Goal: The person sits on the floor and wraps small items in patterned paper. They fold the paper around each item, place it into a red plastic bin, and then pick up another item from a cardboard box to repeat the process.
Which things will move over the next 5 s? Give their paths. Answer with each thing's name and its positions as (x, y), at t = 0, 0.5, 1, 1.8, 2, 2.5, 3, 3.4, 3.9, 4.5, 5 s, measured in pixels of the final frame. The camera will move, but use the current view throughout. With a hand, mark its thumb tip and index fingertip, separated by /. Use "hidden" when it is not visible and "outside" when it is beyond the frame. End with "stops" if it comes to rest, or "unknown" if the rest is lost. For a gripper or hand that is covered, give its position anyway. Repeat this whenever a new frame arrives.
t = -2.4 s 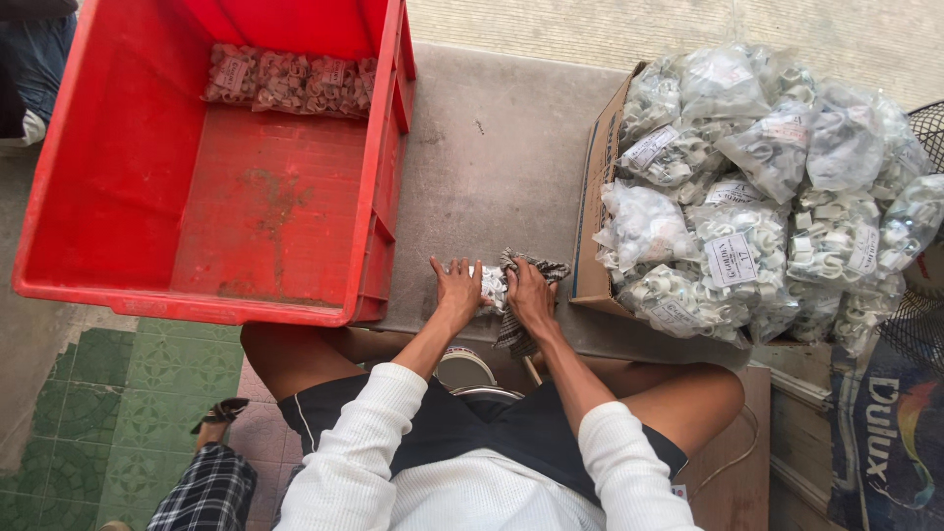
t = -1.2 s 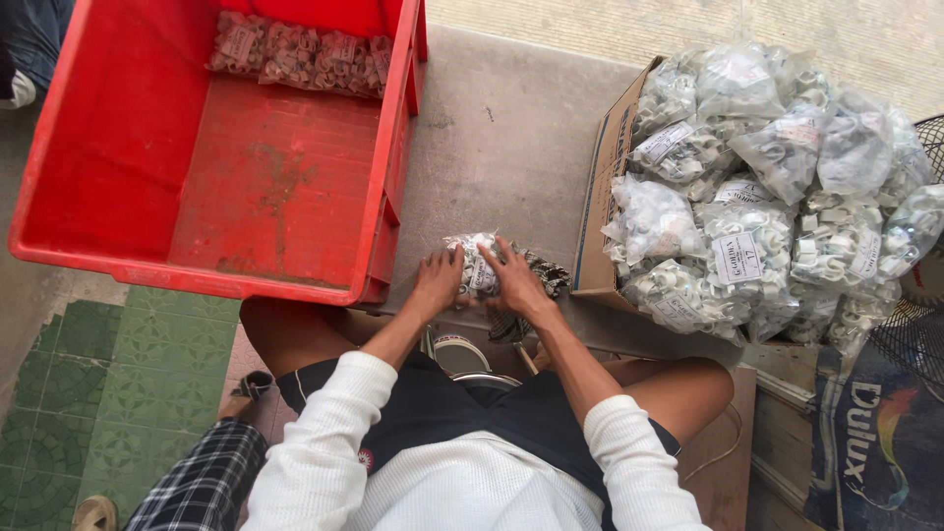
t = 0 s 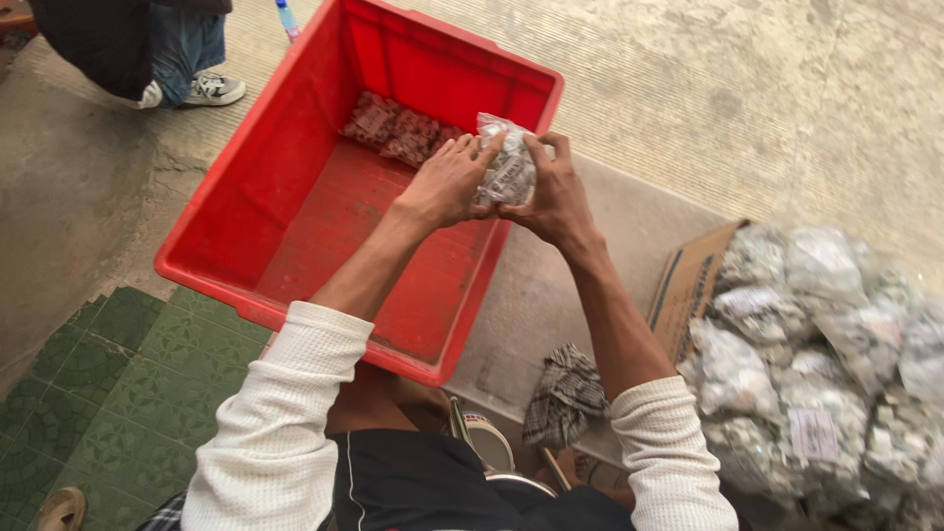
clear bag of white clips with label: (506, 162) (375, 142) (359, 143) (362, 150) (359, 153) (359, 148) (364, 167) stops
cloudy bag of small white parts: (920, 348) (920, 348) (920, 348) (920, 348) (920, 348) (920, 348) (920, 348) (920, 348) (920, 348) outside (925, 337)
left hand: (489, 214)/(503, 134) (372, 184)/(373, 122) (350, 176)/(356, 132) (356, 179)/(359, 144) (362, 181)/(358, 143) (366, 195)/(357, 152) (419, 210)/(420, 185) (542, 213)/(542, 196) (778, 303)/(790, 282) (922, 416)/outside (882, 366)/outside
right hand: (504, 211)/(524, 137) (383, 179)/(384, 122) (364, 176)/(371, 138) (322, 192)/(329, 193) (319, 209)/(321, 204) (355, 180)/(361, 164) (423, 207)/(424, 195) (552, 206)/(550, 205) (804, 304)/(802, 296) (924, 412)/outside (904, 385)/(943, 309)

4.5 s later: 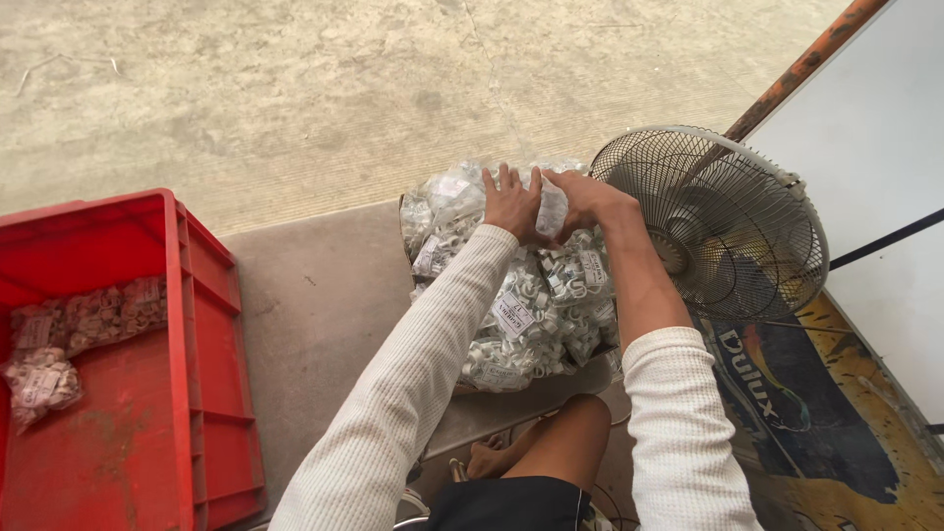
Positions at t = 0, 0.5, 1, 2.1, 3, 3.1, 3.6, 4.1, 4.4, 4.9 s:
cloudy bag of small white parts: (549, 207) (533, 198) (524, 205) (330, 303) (330, 418) (334, 415) (341, 417) (336, 416) (339, 407) (337, 402)
grey checked cloth: (404, 407) (404, 407) (404, 407) (404, 407) (392, 419) (394, 419) (355, 436) (362, 405) (358, 423) (359, 424)
left hand: (558, 251)/(537, 170) (529, 234)/(533, 182) (507, 217)/(518, 181) (357, 327)/(335, 279) (349, 446)/(321, 398) (350, 447)/(328, 395) (340, 438)/(338, 393) (352, 451)/(332, 393) (336, 434)/(331, 393) (331, 426)/(331, 390)
right hand: (553, 249)/(538, 173) (537, 240)/(524, 175) (518, 243)/(531, 191) (367, 329)/(334, 258) (370, 474)/(367, 398) (384, 455)/(369, 406) (367, 452)/(334, 436) (366, 408)/(339, 385) (350, 436)/(329, 420) (343, 455)/(334, 421)

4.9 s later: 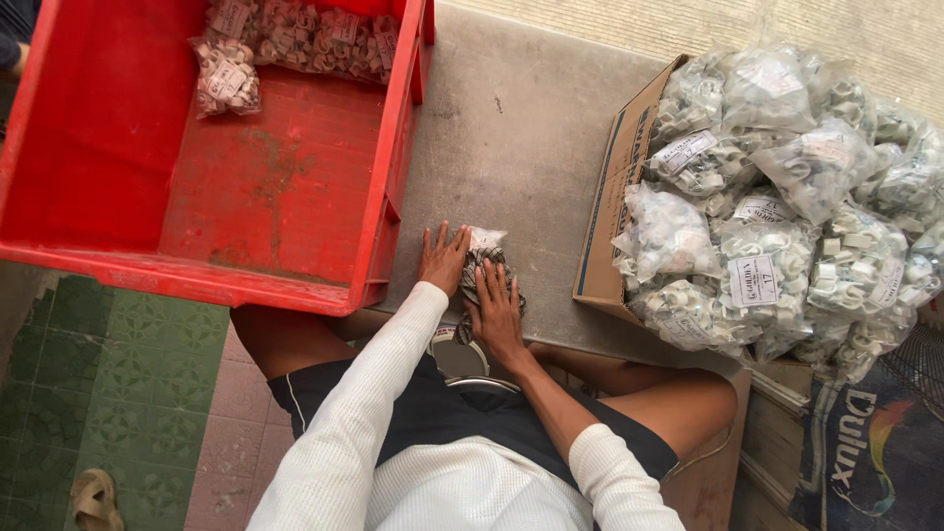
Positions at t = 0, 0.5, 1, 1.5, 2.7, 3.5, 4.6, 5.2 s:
grey checked cloth: (484, 277) (480, 276) (481, 267) (492, 269) (494, 274) (530, 271) (497, 272) (498, 266)
left hand: (454, 262)/(469, 230) (452, 263)/(466, 229) (460, 270)/(465, 222) (469, 259)/(484, 234) (467, 254)/(484, 235) (478, 271)/(455, 254) (471, 268)/(483, 241) (469, 261)/(485, 240)
right hand: (467, 300)/(475, 266) (483, 275)/(495, 251) (488, 240)/(499, 216) (496, 237)/(511, 220) (507, 235)/(516, 223) (550, 242)/(568, 213) (477, 308)/(478, 286) (481, 296)/(484, 275)

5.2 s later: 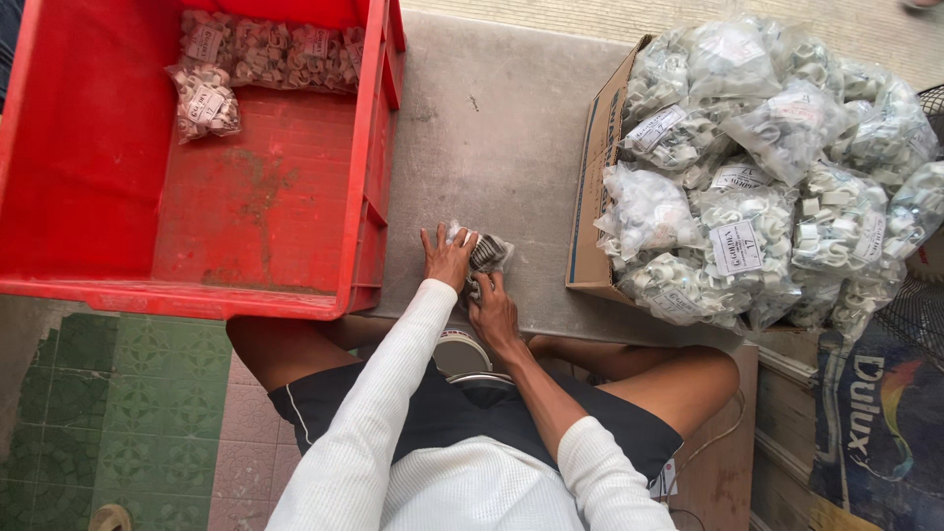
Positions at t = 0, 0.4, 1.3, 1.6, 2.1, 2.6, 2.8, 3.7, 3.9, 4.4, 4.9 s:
grey checked cloth: (485, 260) (490, 251) (495, 242) (517, 246) (494, 241) (506, 260) (492, 239) (507, 268) (502, 288) (502, 284) (510, 237)
left hand: (460, 261)/(475, 238) (462, 259)/(474, 238) (466, 269)/(475, 236) (484, 273)/(460, 246) (476, 293)/(475, 241) (468, 269)/(477, 239) (471, 288)/(475, 240) (473, 294)/(475, 238) (471, 292)/(475, 237) (464, 282)/(474, 238) (469, 280)/(472, 233)
right hand: (474, 293)/(475, 272) (486, 276)/(492, 260) (503, 252)/(509, 233) (524, 235)/(531, 245) (483, 234)/(499, 229) (503, 257)/(509, 245) (487, 225)/(495, 217) (491, 272)/(496, 254) (492, 284)/(495, 265) (486, 296)/(482, 275) (489, 232)/(488, 214)

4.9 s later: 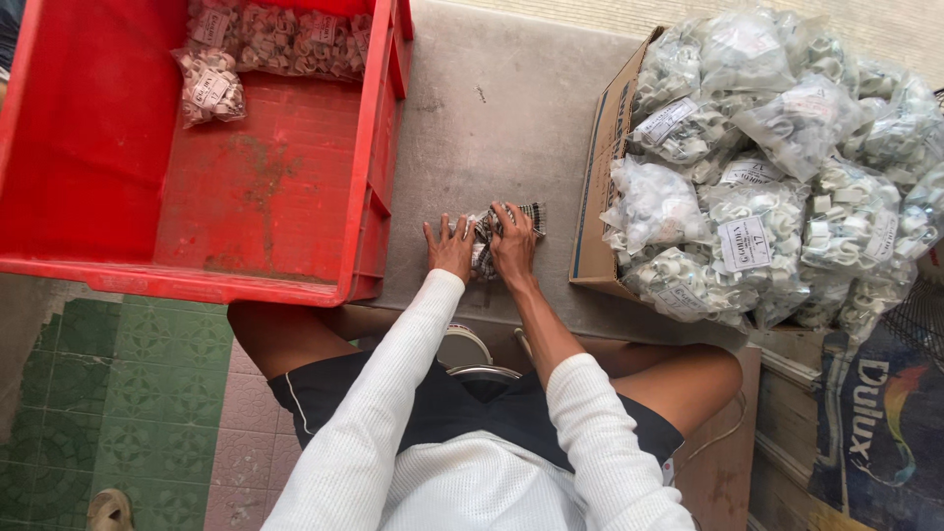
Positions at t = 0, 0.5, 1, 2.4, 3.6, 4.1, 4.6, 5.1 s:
grey checked cloth: (513, 227) (507, 245) (497, 241) (481, 254) (489, 227) (500, 228) (493, 242) (497, 257)
left hand: (470, 270)/(475, 223) (467, 269)/(475, 224) (468, 279)/(466, 217) (454, 256)/(467, 220) (463, 258)/(466, 219) (469, 277)/(466, 219) (458, 261)/(468, 219) (468, 280)/(460, 221)
right hand: (492, 221)/(491, 204) (500, 257)/(488, 227) (496, 257)/(494, 241) (470, 272)/(466, 250) (466, 252)/(472, 239) (486, 231)/(494, 210) (495, 236)/(496, 222) (496, 297)/(475, 267)

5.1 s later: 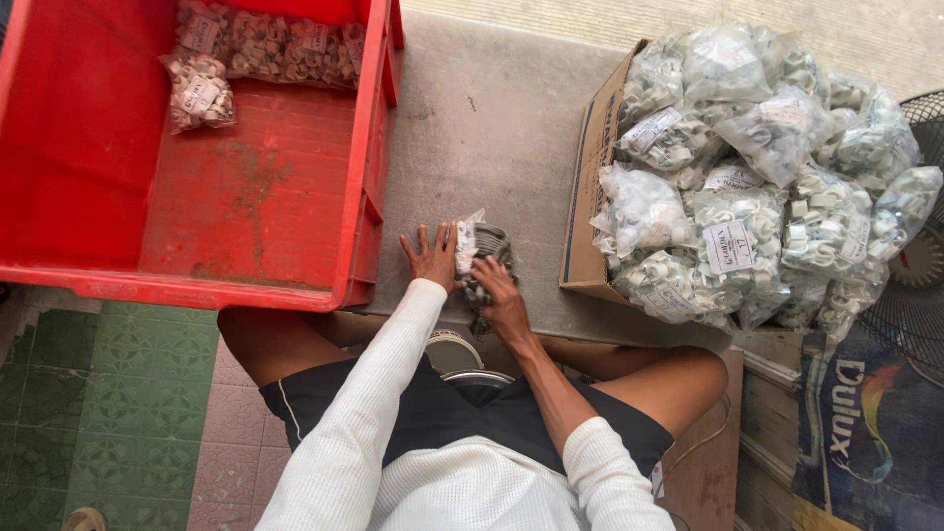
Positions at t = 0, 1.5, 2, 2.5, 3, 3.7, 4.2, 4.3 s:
cloudy bag of small white parts: (468, 243) (472, 243) (475, 242) (462, 240) (467, 242) (453, 240) (484, 239) (491, 240)
grey checked cloth: (491, 261) (491, 272) (488, 278) (499, 228) (496, 224) (475, 231) (522, 257) (529, 257)
left hand: (462, 285)/(453, 226) (469, 270)/(467, 233) (467, 270)/(469, 232) (471, 263)/(469, 236) (471, 265)/(467, 232) (456, 266)/(459, 252) (458, 258)/(465, 240) (469, 258)/(464, 247)
right hand: (490, 301)/(469, 271) (486, 270)/(493, 246) (483, 280)/(488, 256) (467, 261)/(492, 235) (493, 241)/(497, 220) (481, 277)/(473, 234) (541, 258)/(545, 251) (549, 256)/(555, 250)

